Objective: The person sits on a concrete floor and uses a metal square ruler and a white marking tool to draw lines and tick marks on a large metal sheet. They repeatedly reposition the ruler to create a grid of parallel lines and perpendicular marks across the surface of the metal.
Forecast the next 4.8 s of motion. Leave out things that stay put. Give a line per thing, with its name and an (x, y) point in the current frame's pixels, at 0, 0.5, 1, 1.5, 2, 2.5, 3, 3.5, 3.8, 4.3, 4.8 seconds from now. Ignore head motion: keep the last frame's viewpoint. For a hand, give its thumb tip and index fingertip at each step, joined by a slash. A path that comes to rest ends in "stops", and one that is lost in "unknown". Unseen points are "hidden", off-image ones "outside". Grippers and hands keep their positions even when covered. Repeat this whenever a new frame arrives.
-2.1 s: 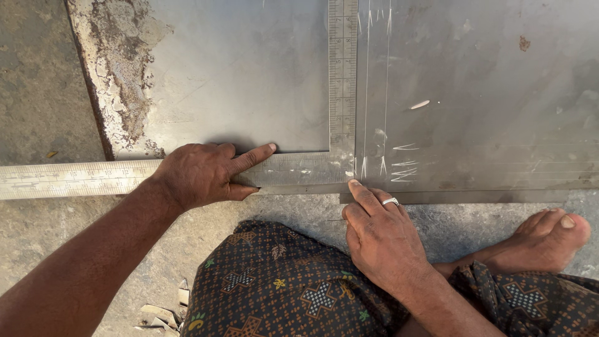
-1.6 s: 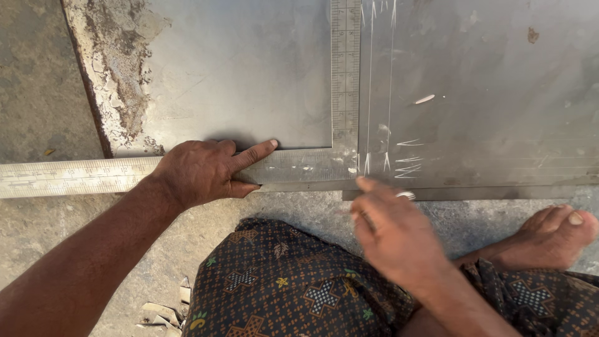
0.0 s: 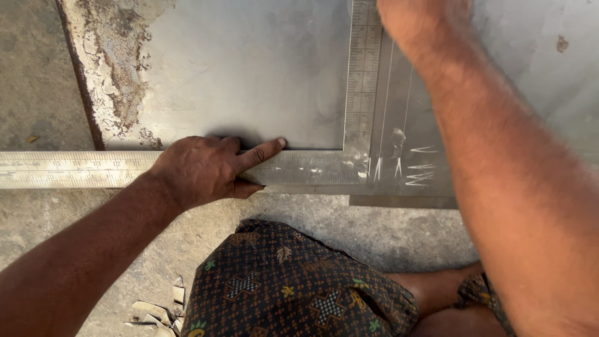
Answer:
red-handled scriber: hidden (365, 201) (347, 222) (343, 225) (345, 224) (356, 205) (370, 180) (369, 185) (368, 188) (367, 192) (367, 237)
left hand: (260, 194)/(285, 139) (256, 192)/(281, 139) (247, 195)/(270, 144) (251, 197)/(276, 146) (252, 199)/(277, 147) (253, 198)/(278, 148) (254, 196)/(276, 145) (254, 201)/(277, 148) (257, 198)/(279, 145) (252, 198)/(278, 146) (251, 197)/(274, 145)

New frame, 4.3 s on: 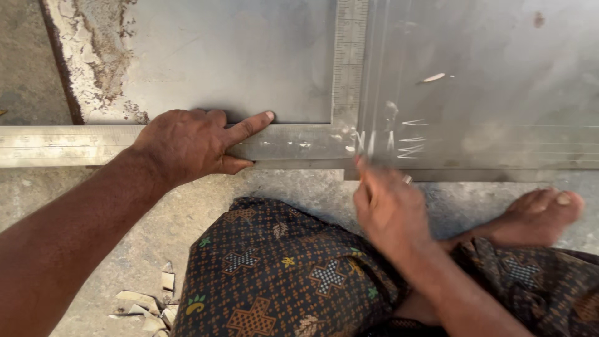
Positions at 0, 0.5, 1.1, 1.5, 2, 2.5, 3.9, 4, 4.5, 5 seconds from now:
L-shaped metal square ruler: (290, 141) (286, 141) (266, 154) (192, 239) (231, 258) (207, 248) (487, 195) (488, 202) (474, 189) (456, 183)
large rust-edged metal sheet with markings: (454, 42) (454, 42) (454, 42) (454, 42) (454, 42) (454, 42) (545, 178) (525, 174) outside outside
small white chalk stick: (434, 78) (434, 78) (434, 78) (434, 78) (462, 70) (490, 61) outside outside outside outside
red-handled scriber: (358, 161) (358, 207) (361, 211) (389, 227) (438, 98) (511, 64) outside outside outside outside
left hand: (243, 171)/(267, 118) (242, 170)/(263, 118) (238, 214)/(217, 143) (220, 302)/(168, 277) (273, 310)/(217, 293) (257, 294)/(209, 267) (481, 254)/(420, 232) (485, 261)/(420, 239) (472, 259)/(402, 236) (463, 254)/(388, 223)
right hand: (359, 184)/(356, 158) (371, 216)/(373, 210) (371, 227)/(366, 203) (386, 245)/(381, 225) (440, 111)/(438, 99) (521, 78)/(520, 67) outside outside outside outside

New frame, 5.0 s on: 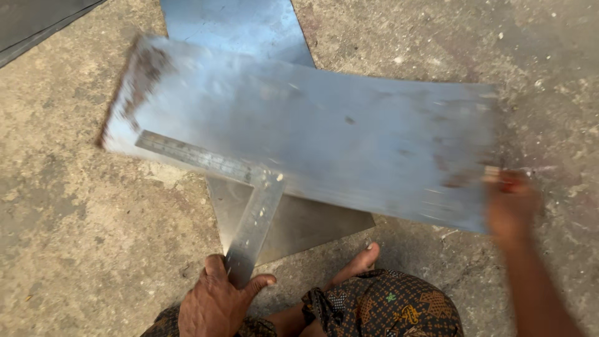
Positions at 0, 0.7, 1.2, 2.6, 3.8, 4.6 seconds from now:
L-shaped metal square ruler: (253, 227) (269, 179) (254, 181) (260, 180) (272, 187) (276, 190)
large rust-edged metal sheet with markings: (304, 131) (193, 94) (201, 91) (233, 166) stops
small white chalk stick: (490, 172) (394, 197) (362, 72) (327, 207) hidden (324, 224)
red-handled scriber: (509, 183) (403, 199) (369, 71) (331, 200) (290, 215) (299, 189)
left hand: (270, 274)/(222, 268) (262, 229)/(231, 207) (232, 221)/(210, 208) (246, 216)/(228, 196) (253, 224)/(240, 199) (257, 232)/(243, 200)
right hand: (486, 185)/(489, 182) (395, 201)/(398, 193) (365, 78)/(368, 75) (326, 206)/(330, 201) (305, 222)/(292, 217) (302, 198)/(305, 190)

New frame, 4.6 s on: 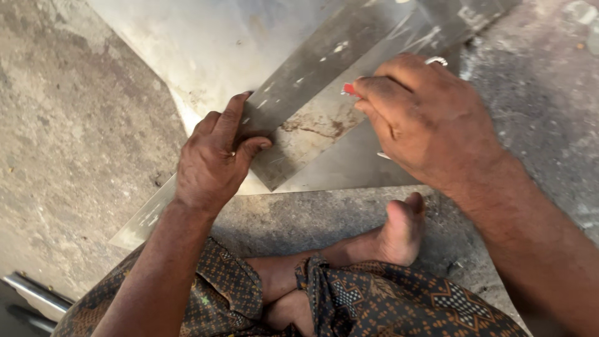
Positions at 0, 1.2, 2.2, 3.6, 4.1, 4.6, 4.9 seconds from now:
L-shaped metal square ruler: (304, 73) (271, 98) (209, 51) (240, 62) (236, 61) (233, 89) (253, 137)
small white chalk stick: (384, 155) (314, 136) stops
red-handled scriber: (350, 90) hidden hidden (271, 60) (262, 56) (353, 72) (344, 94)
left hand: (269, 145)/(245, 90) (250, 154)/(223, 108) (204, 123)/(172, 105) (225, 116)/(196, 101) (222, 113)/(193, 102) (205, 153)/(174, 123) (231, 189)/(202, 151)
right hand: (354, 111)/(363, 92) (401, 147)/(408, 141) (438, 175)/(445, 166) (277, 71)/(279, 61) (271, 66)/(277, 59) (349, 77)/(360, 75) (347, 101)/(357, 94)

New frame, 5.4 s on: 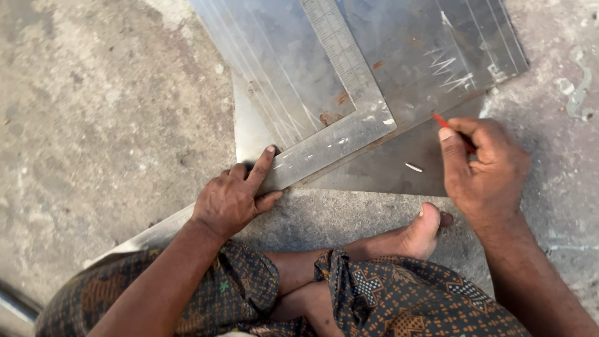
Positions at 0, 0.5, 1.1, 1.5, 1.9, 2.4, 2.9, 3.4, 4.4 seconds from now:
L-shaped metal square ruler: (314, 154) (314, 150) (317, 150) (314, 150) (311, 149) (335, 120) (256, 30) outside (138, 24)
large rust-edged metal sheet with markings: (295, 42) (295, 42) (295, 42) (295, 42) (295, 42) (295, 42) (295, 42) outside outside
red-handled scriber: (443, 123) (440, 114) (431, 121) (426, 126) (420, 130) (495, 150) (519, 126) (542, 103) hidden
left hand: (279, 198)/(269, 147) (278, 197)/(268, 146) (278, 195)/(267, 144) (277, 196)/(268, 144) (273, 194)/(264, 143) (267, 159)/(278, 140) (210, 91)/(194, 74) (169, 106)/(108, 85) (160, 126)/(101, 109)
right hand: (449, 130)/(454, 128) (444, 121)/(450, 113) (413, 148)/(405, 126) (395, 111)/(389, 96) (432, 144)/(431, 129) (505, 107)/(500, 100) (462, 107)/(492, 94) (499, 93)/(515, 101) (503, 70)/(490, 74)

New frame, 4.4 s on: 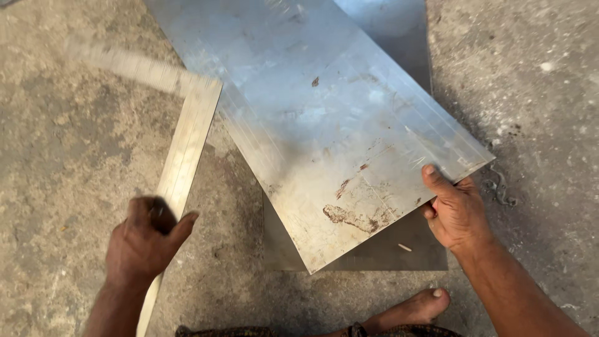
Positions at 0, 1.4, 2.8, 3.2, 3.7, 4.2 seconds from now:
L-shaped metal square ruler: (187, 150) (139, 222) (137, 245) outside hidden (149, 235)
large rust-edged metal sheet with markings: (299, 84) (265, 80) (228, 142) stops
red-handled scriber: hidden hidden (388, 223) (371, 238) (345, 261) (310, 292)
left hand: (192, 218)/(148, 208) (147, 280)/(111, 274) (132, 328)/(88, 309) outside outside (89, 288)/(65, 259)
right hand: (430, 169)/(426, 171) (390, 134)/(384, 120) (386, 242)/(395, 229) (434, 237)/(441, 228) outside (307, 308)/(321, 295)

